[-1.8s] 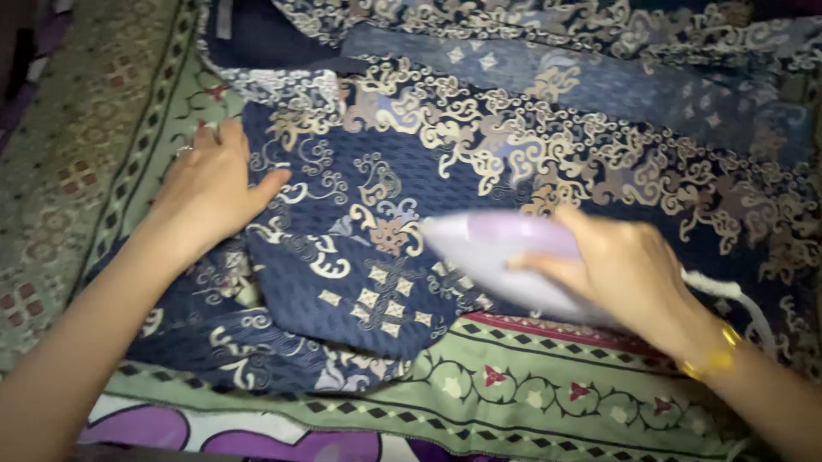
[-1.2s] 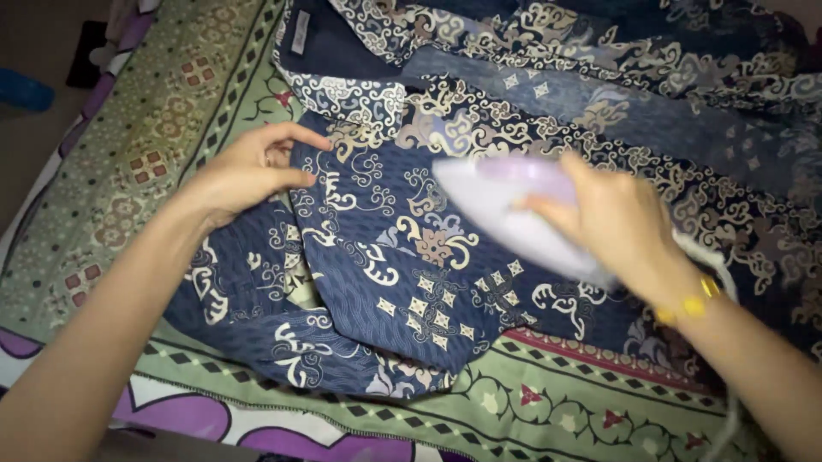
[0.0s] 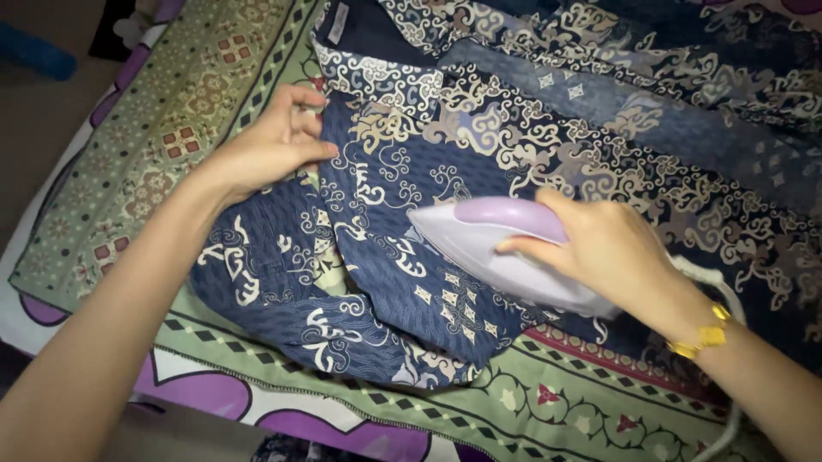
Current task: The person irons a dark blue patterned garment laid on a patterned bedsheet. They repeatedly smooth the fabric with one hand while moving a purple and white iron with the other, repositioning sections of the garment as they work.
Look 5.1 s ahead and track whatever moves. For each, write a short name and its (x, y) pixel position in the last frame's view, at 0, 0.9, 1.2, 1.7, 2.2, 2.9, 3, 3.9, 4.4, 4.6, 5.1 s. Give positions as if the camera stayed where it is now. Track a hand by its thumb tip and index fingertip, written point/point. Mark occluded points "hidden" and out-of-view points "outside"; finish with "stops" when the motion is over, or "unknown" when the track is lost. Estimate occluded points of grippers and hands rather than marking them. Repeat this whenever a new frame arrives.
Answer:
purple and white iron: (511, 253) (458, 189) (448, 183) (439, 196) (450, 205) (464, 208) (492, 234) (472, 224) (471, 168) (471, 244) (439, 199)
dark blue patterned shirt: (514, 167) (494, 105) (490, 119) stops
left hand: (331, 154)/(326, 108) (342, 93)/(353, 73) (315, 94)/(317, 80) (277, 118)/(291, 99) (335, 73)/(339, 47) (366, 212)/(322, 190) (376, 222)/(335, 200) (348, 244)/(325, 204) (345, 243)/(322, 199) (351, 252)/(327, 212) (319, 186)/(298, 174)
right hand: (506, 254)/(536, 209) (442, 179)/(462, 145) (430, 178)/(464, 133) (420, 196)/(437, 139) (438, 205)/(450, 168) (447, 205)/(468, 152) (495, 228)/(500, 180) (475, 238)/(493, 198) (444, 155)/(473, 124) (470, 250)/(495, 215) (420, 192)/(435, 172)

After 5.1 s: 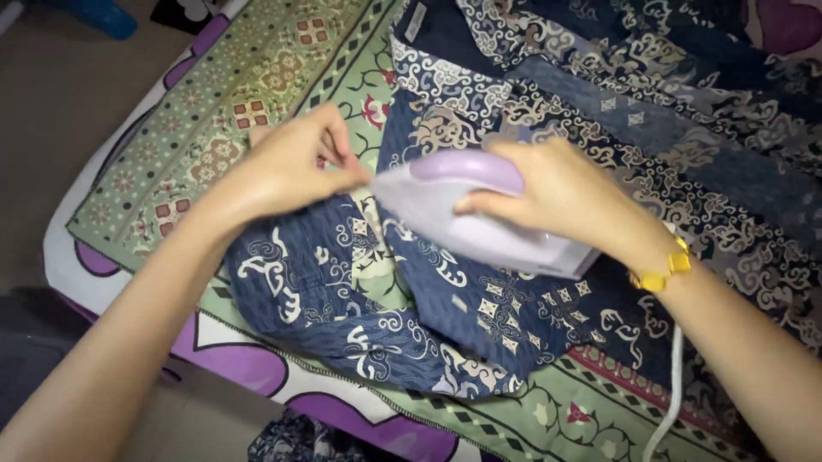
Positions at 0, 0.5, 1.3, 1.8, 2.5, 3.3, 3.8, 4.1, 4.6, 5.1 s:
purple and white iron: (482, 209) (468, 182) (588, 226) (492, 185) (488, 188) (529, 239) (569, 218) (564, 201) (570, 238) (577, 184)
dark blue patterned shirt: (565, 128) (565, 128) (564, 128) (590, 119) (600, 125) (568, 158) (580, 137) (587, 126) (580, 164) (521, 217)
left hand: (368, 183)/(349, 169) (327, 128)/(333, 112) (448, 118)/(447, 81) (458, 67)/(445, 59) (456, 53)/(442, 53) (448, 50)/(438, 52) (455, 62)/(443, 59) (454, 78)/(447, 75) (481, 63)/(479, 52) (463, 74)/(466, 74)
right hand: (465, 201)/(480, 182) (444, 167)/(461, 146) (575, 204)/(623, 195) (477, 165)/(511, 129) (466, 176)/(481, 152) (527, 241)/(562, 203) (560, 201)/(580, 179) (557, 188)/(604, 156) (564, 231)/(597, 195) (565, 150)/(592, 148)

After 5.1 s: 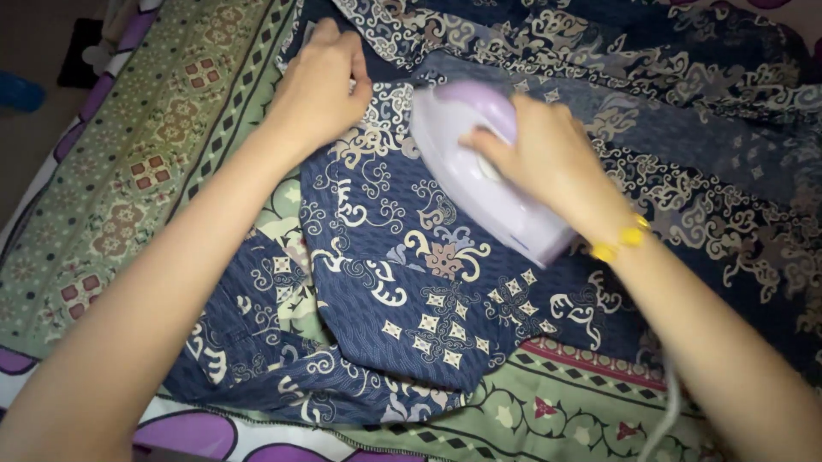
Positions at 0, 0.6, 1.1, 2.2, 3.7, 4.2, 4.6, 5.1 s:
purple and white iron: (488, 169) (432, 184) (388, 202) (493, 189) (538, 171) (541, 192) (540, 234) (492, 170)
left hand: (356, 79)/(359, 79) (319, 202)/(292, 169) (229, 153)/(218, 145) (351, 105)/(361, 99) (370, 194)/(376, 128) (372, 202)/(379, 134) (424, 169)/(427, 129) (416, 138)/(404, 89)
right hand: (467, 139)/(497, 131) (412, 175)/(445, 132) (365, 194)/(409, 165) (477, 160)/(521, 148) (527, 122)/(579, 120) (533, 148)/(578, 149) (531, 200)/(566, 195) (482, 129)/(526, 101)

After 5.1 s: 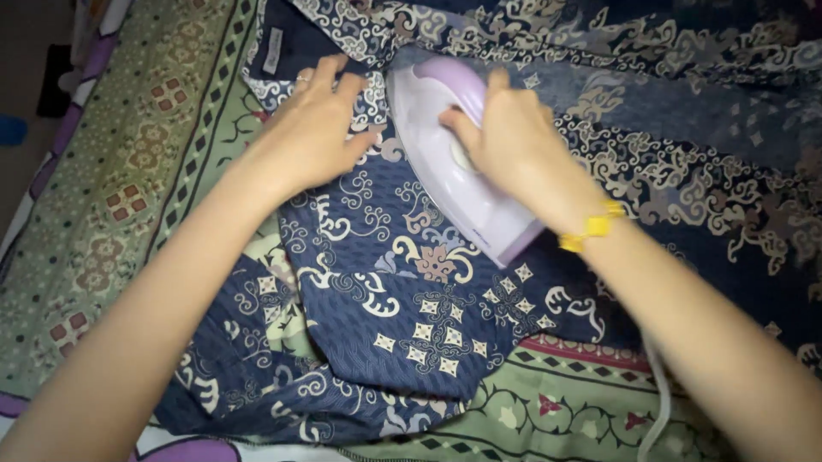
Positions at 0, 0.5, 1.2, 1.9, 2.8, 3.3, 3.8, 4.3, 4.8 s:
purple and white iron: (460, 157) (589, 229) (600, 183) (611, 243) (671, 263) (703, 221) (705, 206) (700, 185) (813, 259)
left hand: (379, 132)/(362, 83) (416, 93)/(413, 95) (485, 99)/(494, 87) (428, 89)/(453, 61) (471, 103)/(484, 119) (596, 113)/(589, 96) (588, 124)/(608, 79) (580, 133)/(614, 99) (657, 146)/(668, 119)
right hand: (443, 116)/(487, 82) (590, 192)/(639, 176) (596, 138)/(639, 136) (600, 207)/(642, 207) (674, 224)/(727, 207) (702, 177)/(745, 185) (709, 161)/(751, 162) (709, 142)/(765, 139) outside

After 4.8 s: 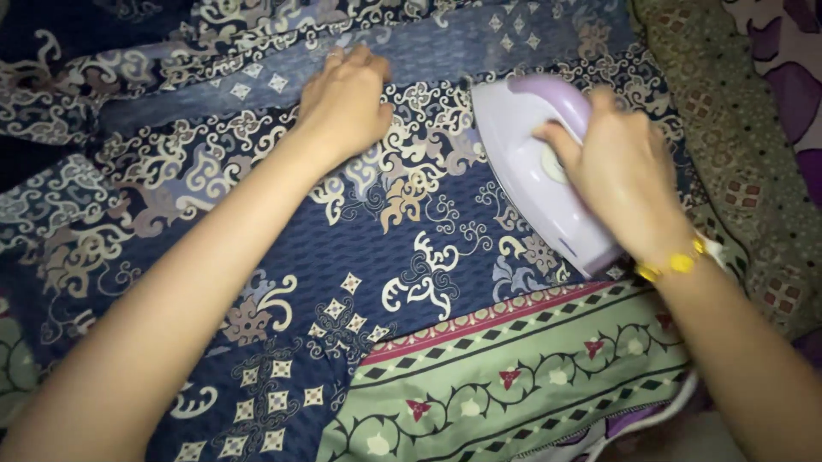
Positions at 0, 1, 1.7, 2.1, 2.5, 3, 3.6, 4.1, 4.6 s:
purple and white iron: (546, 171) (552, 147) (636, 172) (622, 132) (667, 140) (527, 165) (343, 211) (190, 307) (23, 293)
left hand: (389, 110)/(391, 77) (426, 87)/(425, 77) (432, 84)/(436, 85) (428, 89)/(434, 86) (399, 90)/(414, 85) (306, 134)/(296, 117) (78, 249)/(41, 219) outside outside
right hand: (539, 132)/(593, 115) (547, 108)/(591, 99) (629, 130)/(669, 127) (622, 91)/(670, 86) (666, 97)/(682, 93) (516, 161)/(554, 133) (321, 205)/(347, 162) (190, 314)/(213, 267) outside

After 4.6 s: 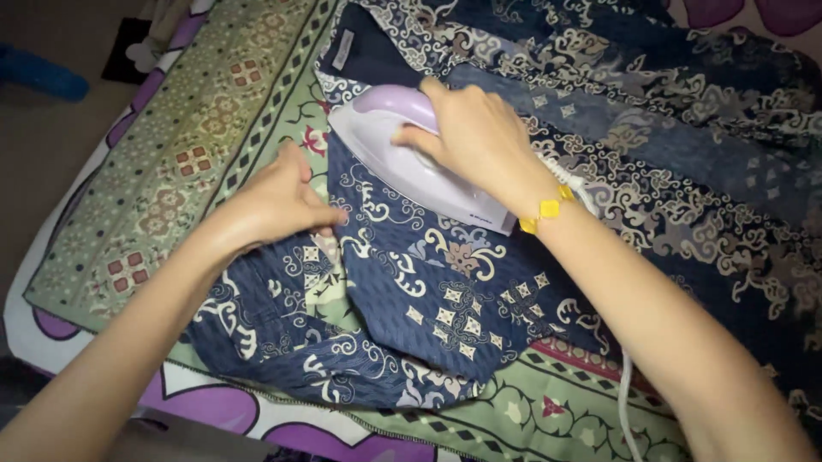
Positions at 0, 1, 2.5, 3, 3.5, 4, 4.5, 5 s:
purple and white iron: (417, 157) (479, 229) outside outside outside outside outside outside
dark blue patterned shirt: (539, 148) (503, 142) (512, 221) (512, 221) (512, 221) (532, 220) (554, 233) (660, 244)
left hand: (346, 223)/(313, 187) (337, 109)/(348, 109) (574, 193)/(584, 179) (593, 202)/(596, 186) (590, 194)/(590, 178) (549, 150)/(550, 122) (470, 237)/(483, 237) (643, 290)/(643, 262)
right hand: (391, 139)/(429, 102) (476, 209)/(485, 183) outside (809, 295)/outside outside outside outside unknown

